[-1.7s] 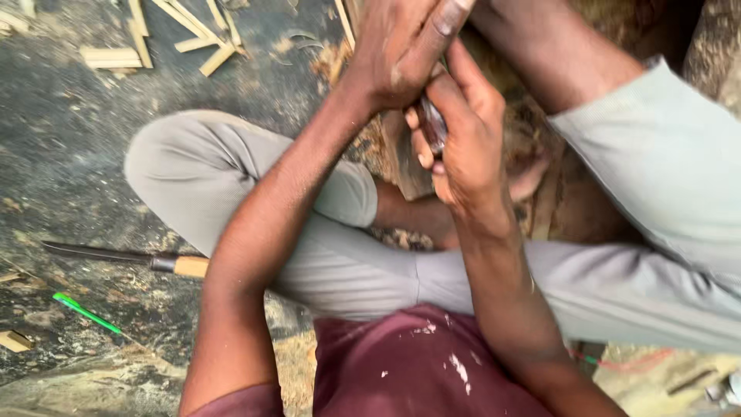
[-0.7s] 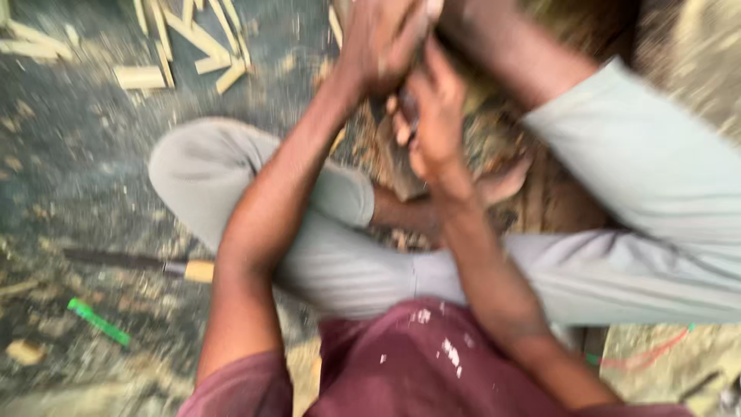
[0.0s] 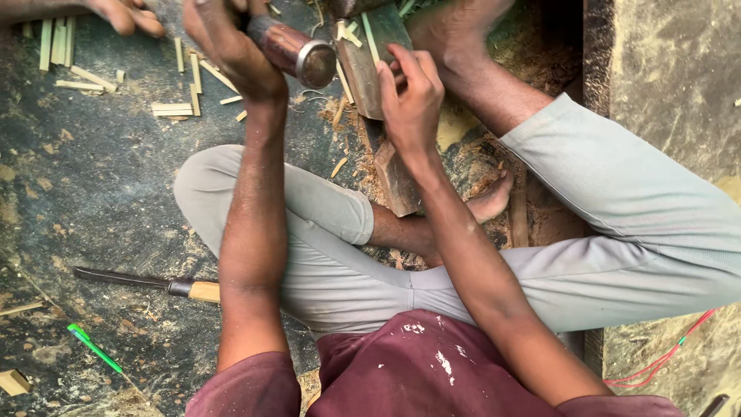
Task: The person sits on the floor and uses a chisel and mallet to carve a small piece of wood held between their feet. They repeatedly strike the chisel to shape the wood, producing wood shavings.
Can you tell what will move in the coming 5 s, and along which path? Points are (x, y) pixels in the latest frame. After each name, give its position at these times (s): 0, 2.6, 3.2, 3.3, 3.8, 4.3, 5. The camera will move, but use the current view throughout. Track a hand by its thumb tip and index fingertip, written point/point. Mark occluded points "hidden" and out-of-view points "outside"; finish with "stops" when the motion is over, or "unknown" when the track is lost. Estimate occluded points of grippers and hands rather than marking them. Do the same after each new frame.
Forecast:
wooden-handled chisel: (252, 28) (357, 80) (396, 95) (396, 98) (390, 84) (395, 108) (392, 99)
thin bamboo strip: (370, 38) (365, 14) stops
left hand: (212, 4)/outside (363, 52)/(355, 61) (413, 60)/(409, 80) (410, 56)/(407, 78) (404, 48)/(397, 58) (411, 64)/(408, 84) (411, 61)/(403, 92)
right hand: (383, 67)/(391, 48) (400, 66)/(383, 64) (408, 98)/(403, 79) (405, 96)/(401, 77) (394, 81)/(383, 67) (408, 106)/(401, 88) (406, 104)/(394, 89)

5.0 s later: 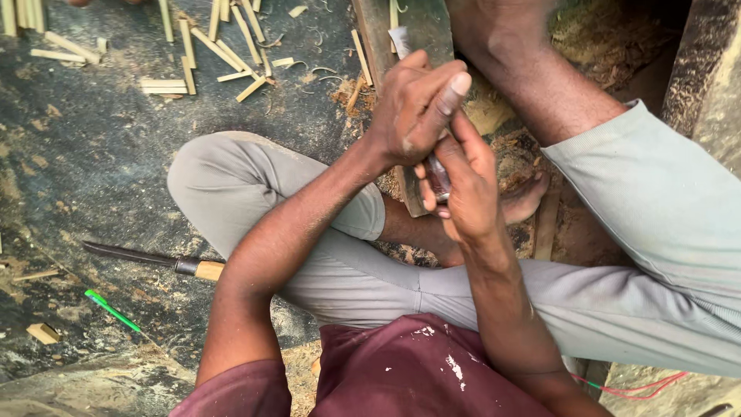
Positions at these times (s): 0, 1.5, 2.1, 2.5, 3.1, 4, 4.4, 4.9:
wooden-handled chisel: (421, 122) (408, 109) (417, 114) (410, 112) (276, 29) (266, 35) (284, 34) (276, 46)
thin bamboo strip: (394, 15) (394, 15) (394, 15) (404, 7) outside outside (419, 36) (415, 34)
left hand: (452, 84)/(437, 108) (447, 79)/(416, 82) (456, 66)/(437, 71) (449, 86)/(428, 83) outside/(262, 5) outside/(253, 6) outside outside/(263, 22)
right hand: (438, 133)/(426, 101) (421, 120)/(415, 80) (431, 117)/(419, 76) (421, 122)/(416, 84) (410, 42)/(423, 13) (448, 15)/outside (428, 60)/(432, 41) (419, 62)/(426, 43)

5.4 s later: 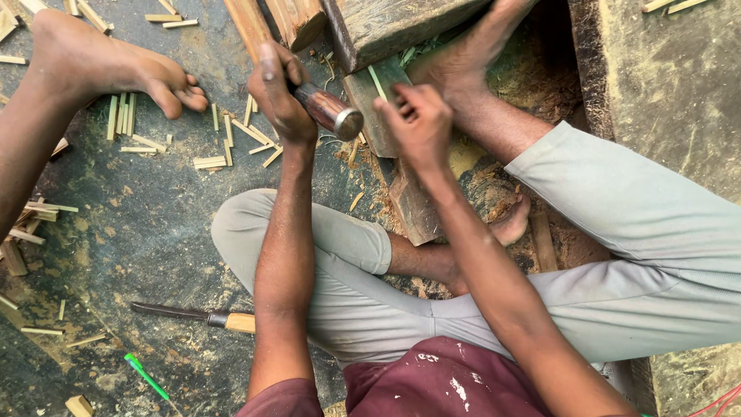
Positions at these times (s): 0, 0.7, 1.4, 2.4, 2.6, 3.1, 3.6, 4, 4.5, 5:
wooden-handled chisel: (301, 91) (413, 147) (409, 136) (406, 142) (407, 141) (407, 139) (401, 144) (402, 132) (400, 137) (406, 121)
left hand: (263, 61)/(294, 77) (437, 116)/(432, 123) (433, 100)/(431, 102) (426, 109)/(421, 123) (422, 104)/(420, 119) (420, 104)/(419, 109) (417, 101)/(415, 111) (417, 95)/(417, 98) (420, 93)/(417, 101) (430, 90)/(431, 73)
right hand: (387, 98)/(395, 84) (428, 154)/(420, 131) (420, 130)/(407, 127) (418, 138)/(405, 135) (416, 136)/(404, 130) (413, 133)/(402, 124) (413, 141)/(403, 124) (411, 129)/(399, 125) (412, 129)/(400, 123) (412, 120)/(399, 105)

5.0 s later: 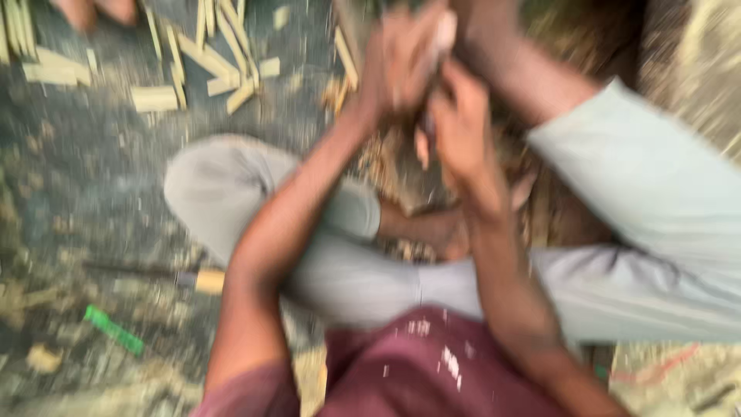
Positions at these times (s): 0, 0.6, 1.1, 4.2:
left hand: (449, 50)/(450, 24) (449, 57)/(449, 40) (441, 61)/(443, 37) unknown
right hand: (424, 90)/(408, 66) (429, 101)/(414, 87) (414, 99)/(400, 78) (388, 58)/(390, 45)

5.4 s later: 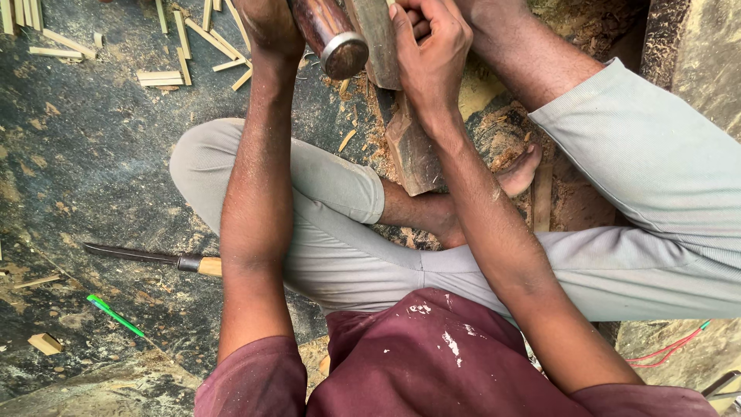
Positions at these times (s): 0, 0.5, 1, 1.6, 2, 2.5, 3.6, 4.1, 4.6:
wooden-handled chisel: hidden hidden (349, 30) (425, 89) (421, 87) (407, 79) (410, 68) (402, 98) (399, 67)
thin bamboo strip: (390, 3) (394, 4) outside outside outside outside outside outside hidden
right hand: (395, 7)/(397, 6) (393, 13)/(399, 2) (418, 24)/(411, 15) (450, 109)/(432, 80) (445, 99)/(426, 75) (427, 92)/(411, 68) (431, 84)/(412, 63) (416, 100)/(405, 74) (414, 90)/(399, 70)

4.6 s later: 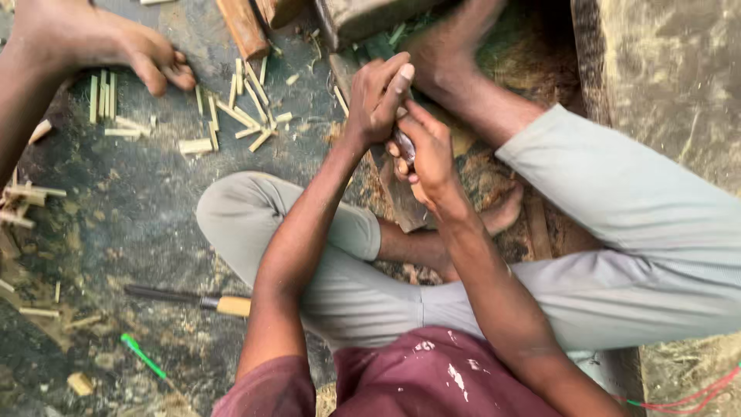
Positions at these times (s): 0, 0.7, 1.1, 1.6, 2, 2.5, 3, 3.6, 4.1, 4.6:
wooden-handled chisel: (391, 118) (393, 100) (388, 139) (323, 101) (327, 73) (325, 69) (310, 83) (297, 72) (282, 63) (324, 86)
thin bamboo strip: hidden hidden hidden (383, 73) (375, 44) (383, 58) (390, 71) (362, 69) (376, 59) (376, 60)
left hand: (408, 90)/(407, 84) (415, 79)/(407, 70) (415, 86)/(407, 86) (305, 54)/(314, 66) (319, 24)/(322, 46) (311, 26)/(320, 48) (276, 57)/(293, 69) (252, 37)/(284, 53) (261, 8)/(286, 36) (355, 44)/(345, 45)
right hand: (405, 135)/(393, 122) (405, 124)/(395, 113) (397, 127)/(385, 112) (393, 77)/(402, 66) (381, 62)/(386, 58) (350, 102)/(352, 81) (396, 92)/(399, 89) (373, 90)/(372, 79) (392, 77)/(391, 67) (384, 79)/(384, 66)

